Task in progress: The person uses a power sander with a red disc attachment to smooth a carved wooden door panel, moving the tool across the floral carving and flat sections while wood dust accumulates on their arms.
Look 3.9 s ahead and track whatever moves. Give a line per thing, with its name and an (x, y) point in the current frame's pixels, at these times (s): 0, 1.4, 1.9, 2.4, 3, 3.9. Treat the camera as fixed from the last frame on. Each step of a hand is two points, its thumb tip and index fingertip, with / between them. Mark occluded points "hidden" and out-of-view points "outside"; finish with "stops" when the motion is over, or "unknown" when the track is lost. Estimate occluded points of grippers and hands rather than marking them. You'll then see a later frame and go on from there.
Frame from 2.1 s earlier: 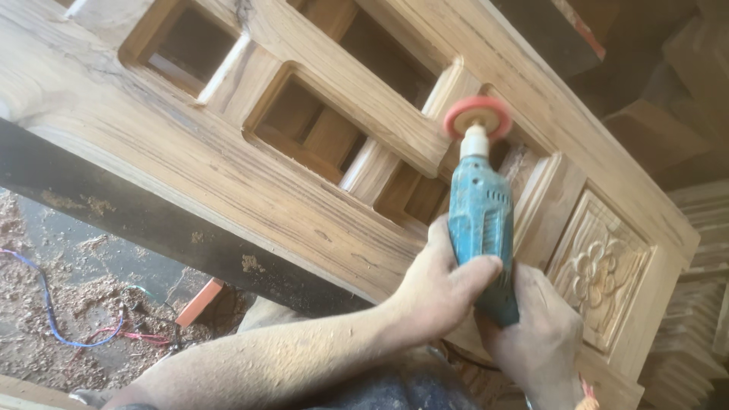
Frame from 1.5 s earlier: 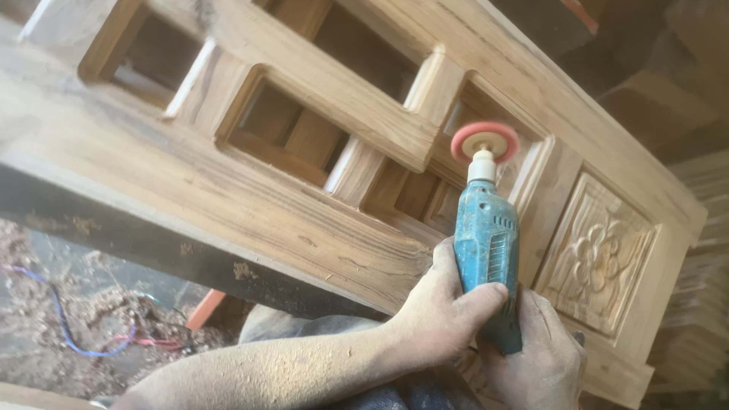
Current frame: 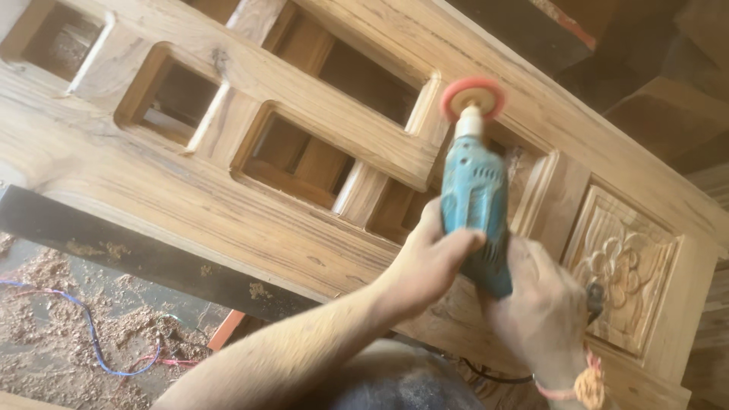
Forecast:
teal power drill with red sanding disc: (474, 200) (542, 286) outside outside (477, 407) outside
left hand: (474, 234)/(460, 201) (505, 383)/(503, 290) outside outside outside outside
right hand: (480, 270)/(503, 236) (534, 377)/(537, 332) outside outside outside outside

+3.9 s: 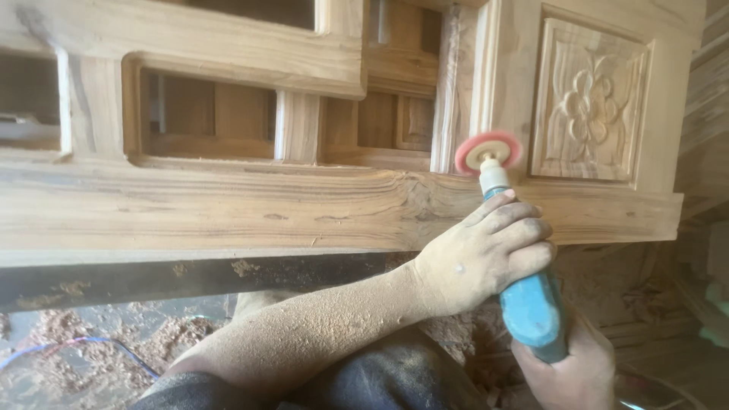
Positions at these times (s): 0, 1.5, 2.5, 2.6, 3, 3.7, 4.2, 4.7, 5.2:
teal power drill with red sanding disc: (518, 260) (363, 262) (324, 265) (299, 266) (253, 251) (285, 220) (287, 207) (338, 224) (355, 228)
left hand: (519, 266)/(546, 251) (358, 271)/(378, 252) (309, 278)/(326, 233) (286, 273)/(295, 235) (231, 251)/(228, 230) (247, 226)/(261, 196) (261, 220)/(273, 181) (312, 229)/(337, 207) (338, 227)/(363, 220)
right hand: (517, 326)/(536, 298) (377, 339)/(398, 287) (360, 349)/(383, 282) (332, 350)/(356, 273) (296, 318)/(318, 254) (325, 299)/(331, 266) (329, 280)/(332, 238) (368, 297)/(379, 265) (385, 306)/(385, 270)

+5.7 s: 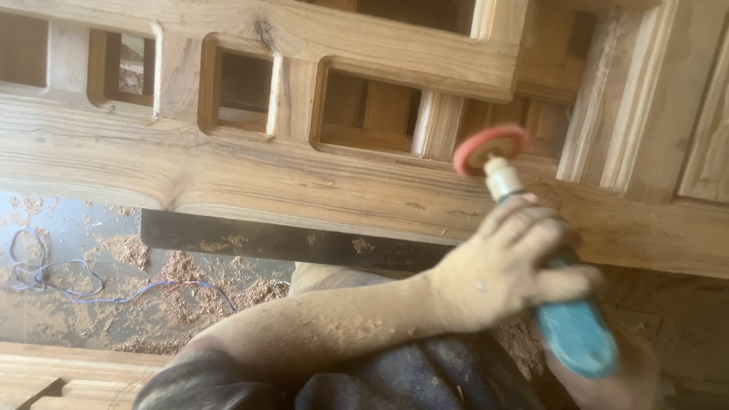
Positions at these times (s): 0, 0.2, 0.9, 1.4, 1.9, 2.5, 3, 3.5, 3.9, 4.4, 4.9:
teal power drill with red sanding disc: (548, 273) (507, 256) (466, 249) (394, 219) (390, 167) (411, 190) (463, 167) (555, 198) (495, 182) (611, 209) (589, 191)
left hand: (555, 269)/(600, 287) (502, 264)/(545, 259) (460, 263)/(495, 261) (389, 239)/(409, 224) (389, 190)/(404, 172) (395, 223)/(425, 154) (446, 218)/(498, 133) (519, 239)/(613, 161) (471, 223)/(525, 148) (555, 249)/(655, 191) (567, 225)/(613, 156)
right hand: (547, 339)/(558, 304) (516, 327)/(527, 290) (463, 326)/(489, 273) (402, 293)/(422, 258) (382, 247)/(405, 217) (394, 277)/(407, 227) (466, 239)/(459, 205) (545, 261)/(535, 230) (492, 245)/(487, 215) (588, 267)/(594, 230) (549, 251)/(563, 239)

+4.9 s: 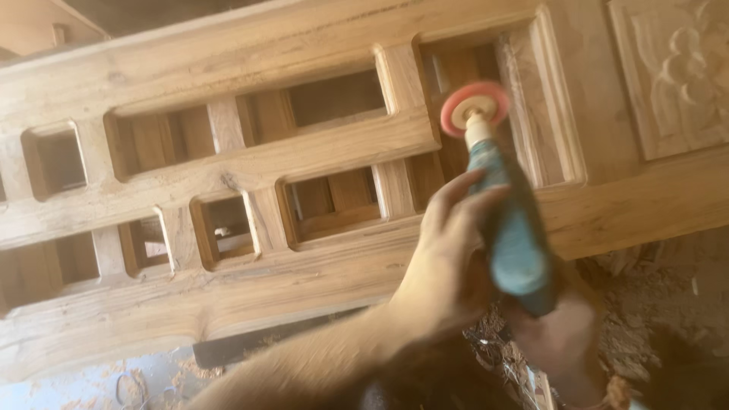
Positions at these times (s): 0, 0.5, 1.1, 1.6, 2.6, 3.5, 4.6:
teal power drill with red sanding disc: (507, 216) (442, 213) (439, 193) (445, 143) (401, 204) (380, 210) (387, 202)
left hand: (497, 260)/(500, 190) (443, 239)/(432, 219) (426, 208)/(434, 194) (441, 150)/(445, 147) (394, 236)/(394, 210) (382, 241)/(382, 213) (386, 242)/(408, 196)
right hand: (502, 280)/(511, 263) (439, 310)/(468, 249) (452, 293)/(467, 234) (464, 237)/(468, 179) (440, 286)/(441, 251) (436, 298)/(423, 239) (438, 268)/(433, 227)

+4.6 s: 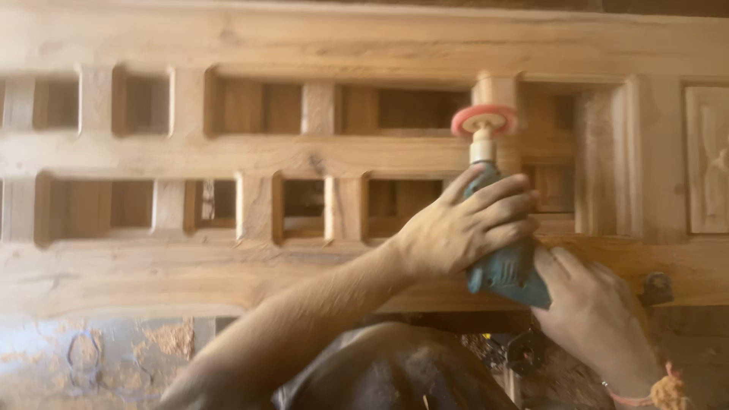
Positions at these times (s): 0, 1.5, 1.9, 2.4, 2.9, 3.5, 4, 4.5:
teal power drill with red sanding disc: (494, 222) (325, 223) (287, 222) (303, 226) (283, 229) (268, 217) (246, 191) (241, 156)
left hand: (485, 258)/(538, 222) (321, 247)/(345, 231) (284, 247)/(304, 231) (299, 252)/(314, 241) (279, 269)/(301, 248) (272, 259)/(280, 234) (251, 246)/(267, 204) (243, 225)/(259, 169)
right hand: (527, 292)/(533, 254) (355, 291)/(361, 259) (328, 282)/(329, 247) (346, 294)/(347, 258) (323, 296)/(315, 251) (300, 277)/(297, 240) (274, 257)/(275, 218) (273, 220)/(272, 190)

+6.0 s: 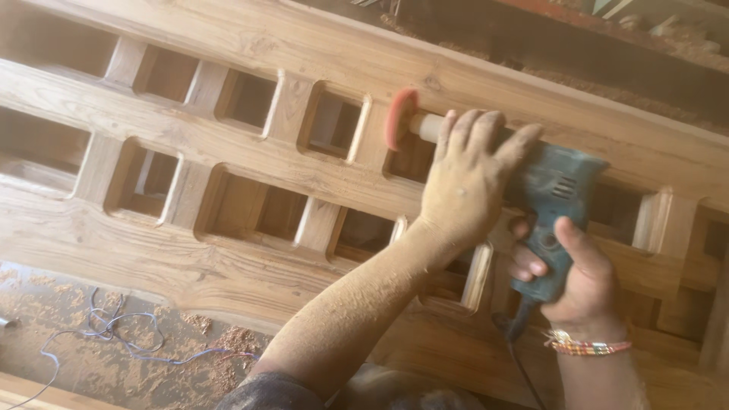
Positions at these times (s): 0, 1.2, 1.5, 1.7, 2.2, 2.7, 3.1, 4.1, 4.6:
teal power drill with red sanding disc: (522, 173) (461, 205) (453, 207) (448, 207) (441, 210) (448, 207) (527, 199) (639, 163) (609, 188)
left hand: (507, 207)/(534, 120) (427, 201)/(436, 201) (446, 219)/(427, 233) (439, 219)/(423, 234) (431, 219)/(419, 233) (436, 214)/(426, 230) (471, 266)/(461, 184) (629, 201)/(619, 110) (593, 213)/(625, 145)
right hand: (570, 219)/(533, 211) (483, 298)/(501, 227) (458, 303)/(483, 239) (452, 306)/(476, 241) (445, 308)/(467, 240) (448, 306)/(472, 237) (541, 296)/(553, 259) (721, 241)/(695, 240) (675, 324)/(616, 254)

